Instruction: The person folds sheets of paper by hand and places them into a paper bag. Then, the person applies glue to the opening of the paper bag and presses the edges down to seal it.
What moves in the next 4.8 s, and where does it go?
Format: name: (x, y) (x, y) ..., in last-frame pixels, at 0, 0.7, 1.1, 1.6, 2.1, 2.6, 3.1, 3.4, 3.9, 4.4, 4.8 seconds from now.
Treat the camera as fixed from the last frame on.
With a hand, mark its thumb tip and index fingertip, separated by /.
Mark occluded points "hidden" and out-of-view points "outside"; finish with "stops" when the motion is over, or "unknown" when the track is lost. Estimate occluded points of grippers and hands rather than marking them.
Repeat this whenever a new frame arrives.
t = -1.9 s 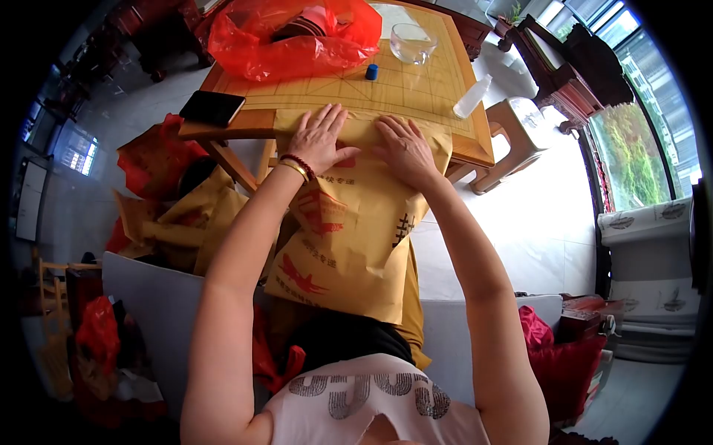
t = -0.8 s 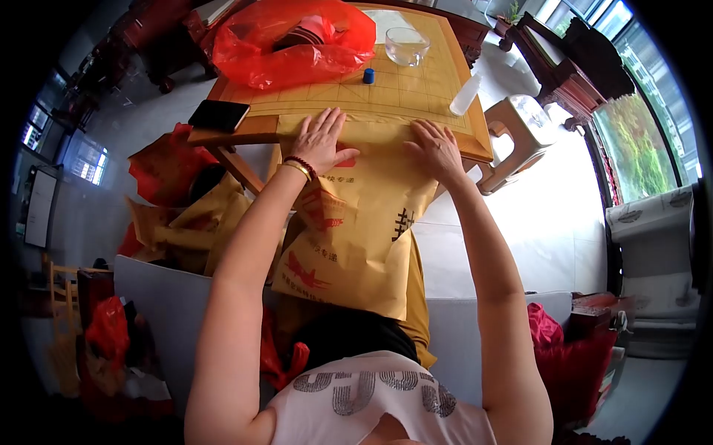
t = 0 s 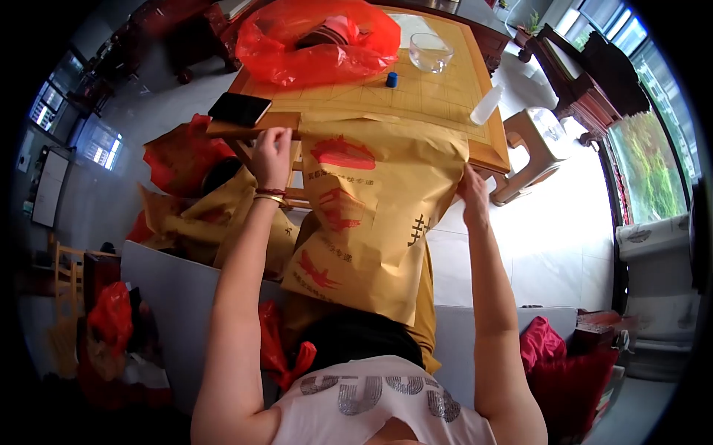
yellow paper bag with red print: (373, 209) (374, 209) (365, 201) (361, 162) (424, 202) (406, 274) (424, 258) (434, 243) (469, 263) (578, 230) (632, 239)
left hand: (289, 130)/(285, 131) (319, 138)/(308, 118) (307, 147)/(317, 149) (239, 126)/(251, 108) (397, 94)/(408, 77) (463, 229)/(449, 209) (319, 196)/(321, 188) (316, 187)/(314, 185) (364, 280)/(362, 279) (454, 344)/(450, 336) (503, 195)/(507, 172)
right hand: (468, 164)/(456, 171) (467, 160)/(454, 161) (461, 155)/(451, 150) (538, 170)/(524, 151) (591, 196)/(602, 181) (492, 216)/(505, 217) (544, 235)/(547, 232) (577, 232)/(579, 229) (604, 220)/(607, 217) (666, 216)/(668, 199) unknown

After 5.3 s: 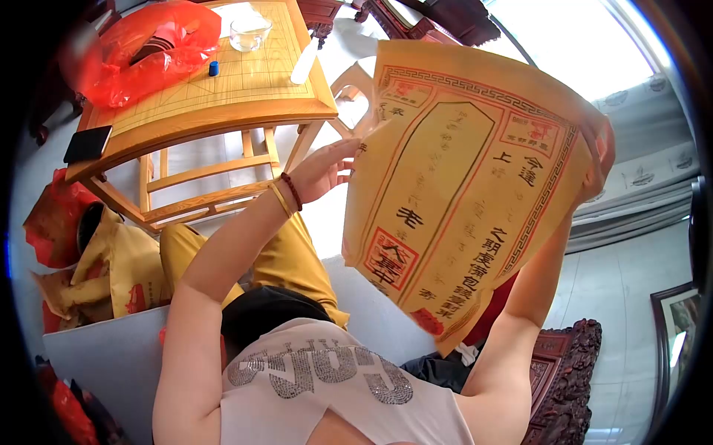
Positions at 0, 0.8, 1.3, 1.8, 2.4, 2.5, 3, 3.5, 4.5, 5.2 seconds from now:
yellow paper bag with red print: (459, 184) (399, 146) (267, 169) (266, 170) (272, 168) (274, 167) (291, 156) (298, 152) (283, 138) (286, 143)
left hand: (354, 138)/(366, 145) (255, 91)/(269, 94) (176, 157)/(189, 158) (196, 142)/(208, 148) (202, 137)/(213, 149) (199, 139)/(213, 143) (215, 234)/(219, 216) (223, 237)/(224, 230) (229, 238)/(225, 236) (232, 243)/(228, 237)
right hand: (572, 136)/(580, 124) (571, 130)/(572, 113) (388, 106)/(381, 95) (194, 66)/(195, 46) (200, 55)/(207, 53) (202, 55)/(208, 53) (234, 36)/(237, 36) (237, 36)/(241, 36) (234, 41)/(240, 35) (398, 60)/(396, 42)

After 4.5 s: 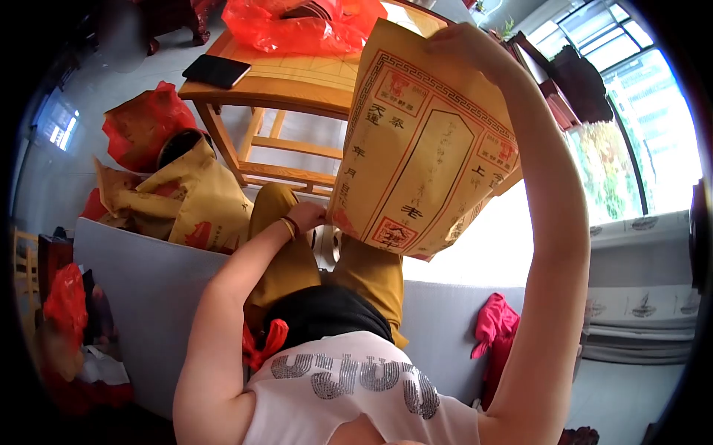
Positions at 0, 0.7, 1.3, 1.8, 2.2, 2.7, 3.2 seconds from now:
yellow paper bag with red print: (429, 156) (421, 160) (411, 162) (413, 157) (435, 161) (464, 180) (496, 190)
yellow paper bag with red print: (212, 206) (212, 206) (212, 206) (212, 206) (211, 207) (219, 201) (205, 142)
left hand: (328, 222)/(323, 219) (329, 229)/(327, 221) (330, 230)/(328, 224) (308, 210)/(309, 205) (197, 199)/(185, 197) (210, 195)/(204, 197) (168, 142)/(161, 142)
right hand: (425, 47)/(427, 43) (563, 138)/(564, 120) (490, 204)/(480, 190) (496, 185)/(486, 180) (521, 206)/(513, 198) (538, 226)/(531, 216) (544, 230)/(537, 223)

